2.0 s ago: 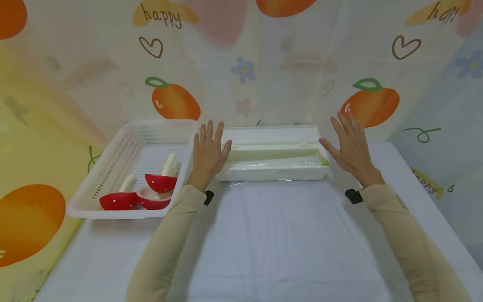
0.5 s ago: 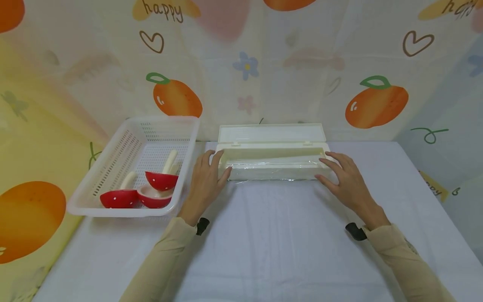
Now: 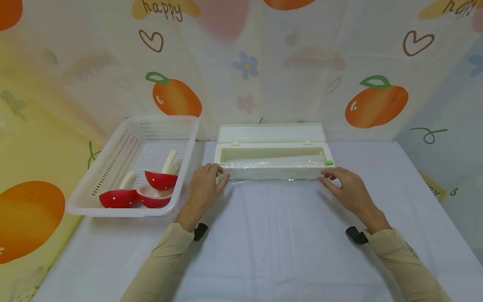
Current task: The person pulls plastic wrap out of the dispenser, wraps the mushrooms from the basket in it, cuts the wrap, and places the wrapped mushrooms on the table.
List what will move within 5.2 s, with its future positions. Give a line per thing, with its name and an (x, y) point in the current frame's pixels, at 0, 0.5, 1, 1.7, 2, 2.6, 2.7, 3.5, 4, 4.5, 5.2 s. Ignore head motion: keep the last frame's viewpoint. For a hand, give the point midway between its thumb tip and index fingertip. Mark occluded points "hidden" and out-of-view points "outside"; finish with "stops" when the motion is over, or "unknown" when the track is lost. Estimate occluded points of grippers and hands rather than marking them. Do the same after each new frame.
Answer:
clear plastic wrap: (273, 169) (273, 169) (273, 170) (272, 170) (273, 166) (273, 164) (273, 163) (273, 161) (272, 160) (273, 157) (273, 155)
left hand: (221, 173) (221, 179) (222, 182) (223, 174) (222, 173) (226, 167) (226, 166) (225, 162) (223, 159) (221, 155) (219, 150)
right hand: (317, 178) (316, 176) (315, 175) (313, 175) (314, 168) (314, 167) (315, 164) (313, 160) (313, 161) (316, 157) (320, 152)

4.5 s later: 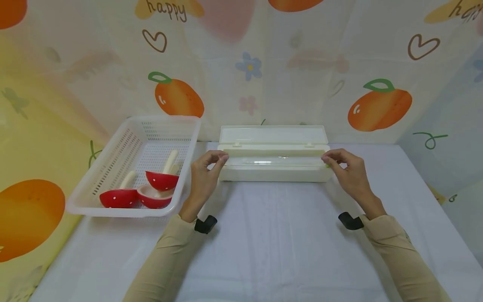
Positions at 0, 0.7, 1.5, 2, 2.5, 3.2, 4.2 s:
clear plastic wrap: (275, 159) (275, 157) (275, 155) (276, 154) (277, 155) (277, 159) (277, 199)
left hand: (223, 156) (220, 151) (217, 147) (213, 144) (207, 145) (201, 151) (215, 217)
right hand: (319, 159) (323, 154) (327, 150) (332, 149) (338, 150) (347, 163) (335, 222)

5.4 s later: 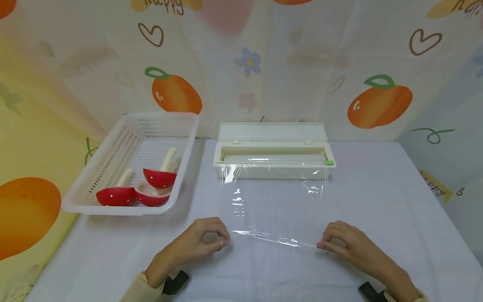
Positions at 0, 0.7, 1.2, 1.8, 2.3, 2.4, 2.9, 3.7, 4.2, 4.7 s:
left hand: (224, 243) (220, 252) (219, 251) (214, 244) (198, 208) (194, 202) (174, 184) (157, 172) (156, 175) (153, 170)
right hand: (316, 247) (315, 251) (311, 248) (311, 236) stops

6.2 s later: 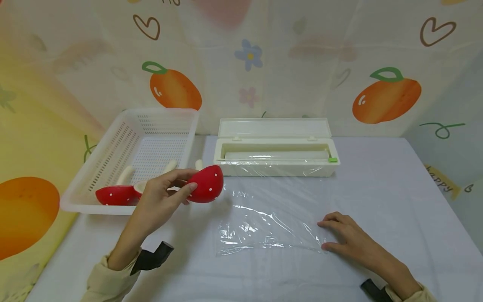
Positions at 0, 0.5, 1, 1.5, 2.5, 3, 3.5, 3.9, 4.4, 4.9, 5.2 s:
red-capped toy mushroom: (205, 182) (221, 193) (246, 200) (263, 202) (282, 198) (283, 199) (284, 198) (287, 203) (284, 204) stops
left hand: (194, 180) (215, 187) (239, 198) (256, 202) (278, 195) (281, 195) (285, 206) (283, 208) (268, 210) (252, 212) (245, 220)

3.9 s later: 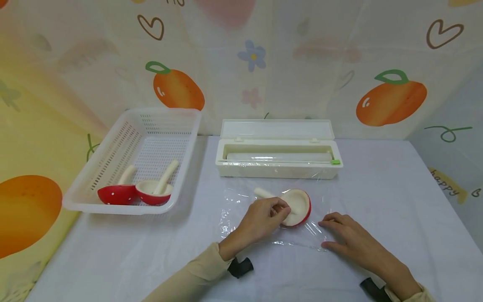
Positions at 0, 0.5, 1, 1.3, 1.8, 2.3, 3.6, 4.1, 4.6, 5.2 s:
red-capped toy mushroom: (289, 206) (285, 206) (285, 204) (285, 204) (285, 204) (285, 204) (285, 188) stops
clear plastic wrap: (275, 211) (275, 211) (275, 211) (275, 211) (275, 211) (277, 209) (277, 189) (277, 183) stops
left hand: (285, 210) (270, 212) (254, 213) (246, 222) (232, 246) (228, 242) (228, 195) (232, 179) (236, 172) (241, 174)
right hand: (315, 234) (317, 237) (318, 241) (317, 246) (319, 253) (321, 247) (332, 204) (329, 186) (321, 176) (313, 171)

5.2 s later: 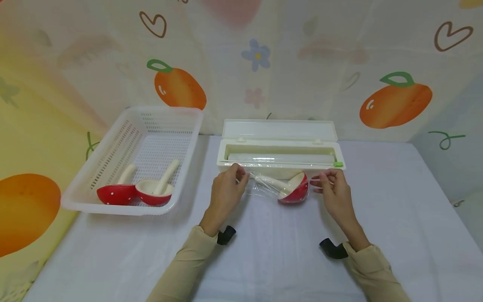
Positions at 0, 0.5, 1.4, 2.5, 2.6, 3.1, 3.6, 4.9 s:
red-capped toy mushroom: (288, 188) (288, 188) (282, 194) (287, 188) (287, 188) (292, 186) (292, 184) (294, 175)
clear plastic wrap: (278, 183) (276, 183) (274, 184) (274, 181) (274, 181) (275, 180) (275, 177) (275, 169)
left hand: (243, 175) (244, 176) (252, 197) (254, 190) (254, 190) (258, 188) (257, 186) (257, 176)
right hand: (316, 174) (296, 182) (289, 194) (292, 190) (292, 189) (290, 187) (290, 183) (289, 176)

